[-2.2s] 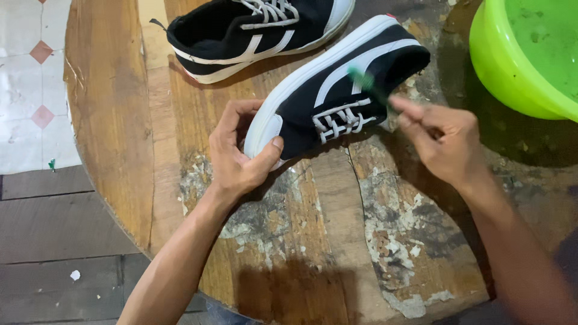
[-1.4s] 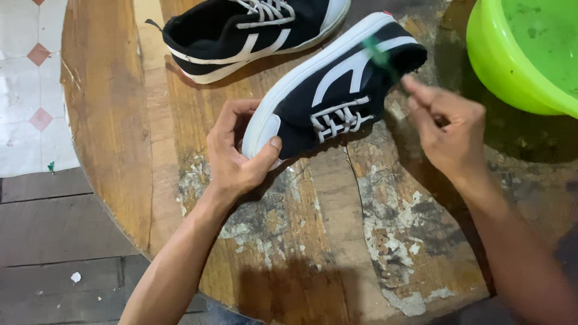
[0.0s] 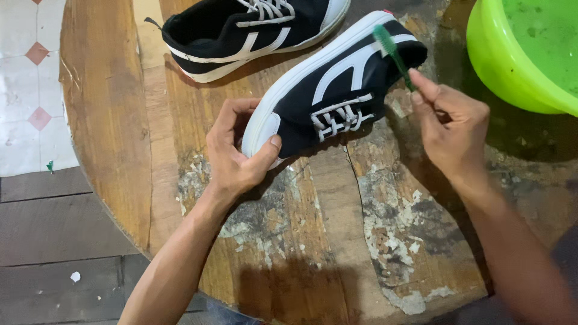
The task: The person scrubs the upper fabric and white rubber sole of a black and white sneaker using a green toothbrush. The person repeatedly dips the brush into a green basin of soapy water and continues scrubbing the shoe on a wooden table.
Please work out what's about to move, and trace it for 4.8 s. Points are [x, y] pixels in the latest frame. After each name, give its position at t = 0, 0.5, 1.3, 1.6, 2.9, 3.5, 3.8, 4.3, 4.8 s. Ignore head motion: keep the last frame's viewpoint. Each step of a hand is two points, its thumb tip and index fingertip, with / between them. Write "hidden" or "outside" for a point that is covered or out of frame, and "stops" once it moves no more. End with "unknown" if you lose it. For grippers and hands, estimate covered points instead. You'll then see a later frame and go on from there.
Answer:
green toothbrush: [404, 70] [386, 90] [378, 102] [380, 95] [352, 105] [344, 112] [346, 108] [352, 104] [349, 102]
left hand: [275, 141]/[264, 109] [274, 138]/[263, 109] [273, 139]/[262, 110] [273, 139]/[261, 108] [276, 133]/[258, 100] stops
right hand: [412, 103]/[409, 83] [403, 110]/[399, 91] [406, 110]/[400, 91] [404, 111]/[398, 95] [375, 124]/[364, 107] [369, 130]/[358, 112] [372, 124]/[362, 107] [373, 125]/[365, 104] [363, 136]/[351, 115]

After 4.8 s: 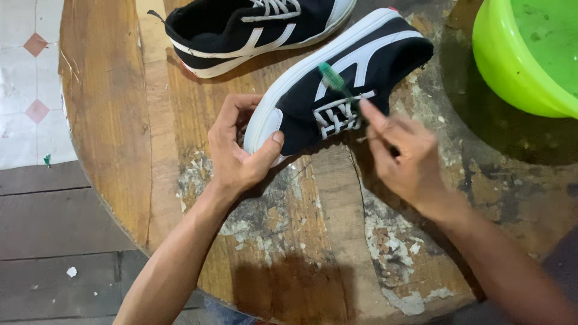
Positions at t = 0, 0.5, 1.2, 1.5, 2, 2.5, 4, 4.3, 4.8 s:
black and white sneaker: [337, 82] [342, 84] [340, 86] [341, 86] [343, 89] [343, 87] [345, 88] [349, 90] [350, 91]
green toothbrush: [353, 100] [337, 113] [324, 130] [321, 135] [331, 124] [348, 105] [344, 106] [350, 102] [413, 72]
left hand: [279, 132]/[261, 99] [289, 138]/[269, 104] [292, 141]/[269, 110] [291, 142]/[270, 108] [300, 150]/[276, 113] [296, 148]/[273, 114] [300, 149]/[278, 112] [305, 155]/[283, 120] [296, 151]/[284, 114]
right hand: [367, 135]/[356, 113] [355, 144]/[342, 127] [355, 150]/[338, 130] [352, 152]/[336, 132] [356, 149]/[340, 131] [363, 139]/[349, 131] [369, 131]/[353, 109] [381, 129]/[371, 103] [418, 107]/[412, 95]

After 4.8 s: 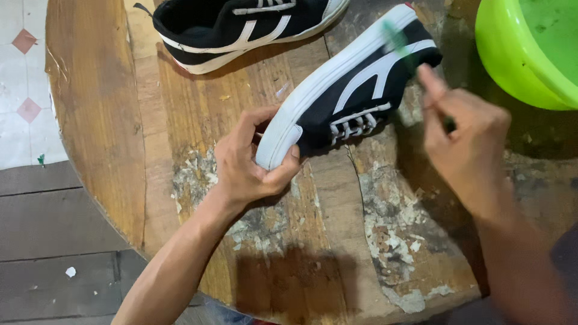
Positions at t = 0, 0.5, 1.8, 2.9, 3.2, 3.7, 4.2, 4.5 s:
green toothbrush: [414, 66] [399, 76] [387, 77] [360, 105] [375, 92] [370, 98] [364, 106] [411, 75]
left hand: [292, 150]/[279, 111] [292, 149]/[281, 111] [290, 151]/[282, 114] [285, 148]/[274, 111] [281, 147]/[271, 109] stops
right hand: [419, 102]/[413, 90] [419, 109]/[416, 85] [407, 106]/[403, 76] [383, 128]/[375, 113] [387, 123]/[384, 102] [385, 129]/[382, 104] [388, 136]/[385, 109] [421, 110]/[419, 83]

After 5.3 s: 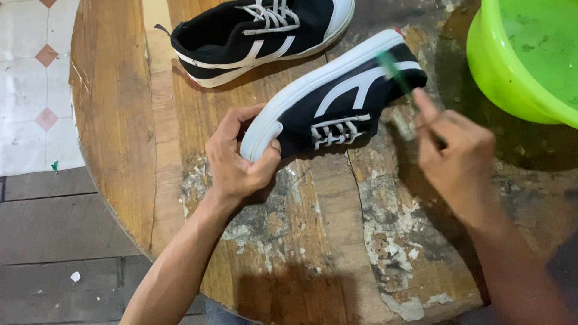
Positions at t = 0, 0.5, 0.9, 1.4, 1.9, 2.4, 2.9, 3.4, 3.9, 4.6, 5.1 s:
green toothbrush: [407, 90] [421, 90] [422, 88] [408, 93] [375, 111] [362, 119] [371, 109] [399, 92] [409, 89] [399, 92] [414, 89]
right hand: [415, 121]/[413, 105] [425, 124]/[423, 101] [426, 121]/[425, 100] [417, 124]/[412, 108] [394, 142]/[392, 115] [383, 145]/[380, 119] [388, 139]/[383, 118] [406, 125]/[405, 115] [413, 119]/[413, 107] [410, 128]/[410, 99] [415, 120]/[417, 96]

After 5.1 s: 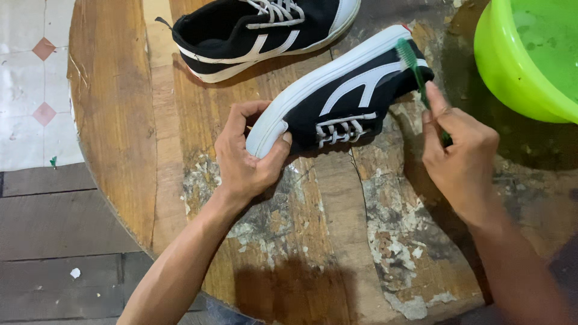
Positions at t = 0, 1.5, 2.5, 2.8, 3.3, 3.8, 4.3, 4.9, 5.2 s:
green toothbrush: [422, 85] [376, 111] [406, 89] [394, 95] [353, 112] [364, 102] [366, 99] [368, 95] [372, 95]
right hand: [422, 117]/[424, 92] [395, 135]/[391, 110] [414, 124]/[409, 104] [402, 130]/[399, 101] [377, 133]/[372, 113] [388, 134]/[376, 104] [382, 136]/[370, 109] stops

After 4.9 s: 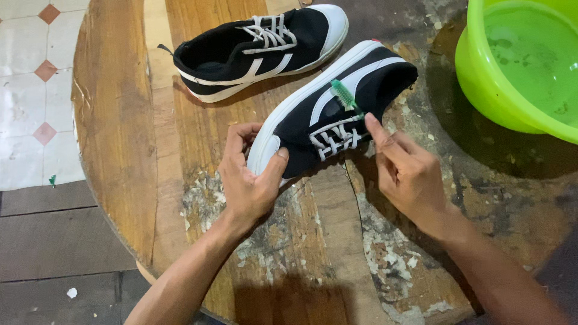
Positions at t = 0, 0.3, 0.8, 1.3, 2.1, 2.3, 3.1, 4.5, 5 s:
green toothbrush: [359, 113] [363, 113] [348, 127] [341, 134] [350, 122] [353, 115] [314, 156] [315, 152] [324, 146]
left hand: [282, 148]/[262, 128] [281, 145]/[262, 125] [280, 144]/[259, 126] [280, 144]/[259, 122] [284, 147]/[262, 125] [285, 148]/[263, 126] [290, 156]/[267, 131] [283, 147]/[260, 126] [288, 154]/[265, 129]
right hand: [378, 150]/[362, 125] [378, 151]/[364, 125] [374, 155]/[355, 131] [369, 158]/[352, 135] [367, 154]/[352, 130] [367, 155]/[352, 129] [343, 179]/[327, 155] [342, 177]/[325, 154] [341, 175]/[325, 149]

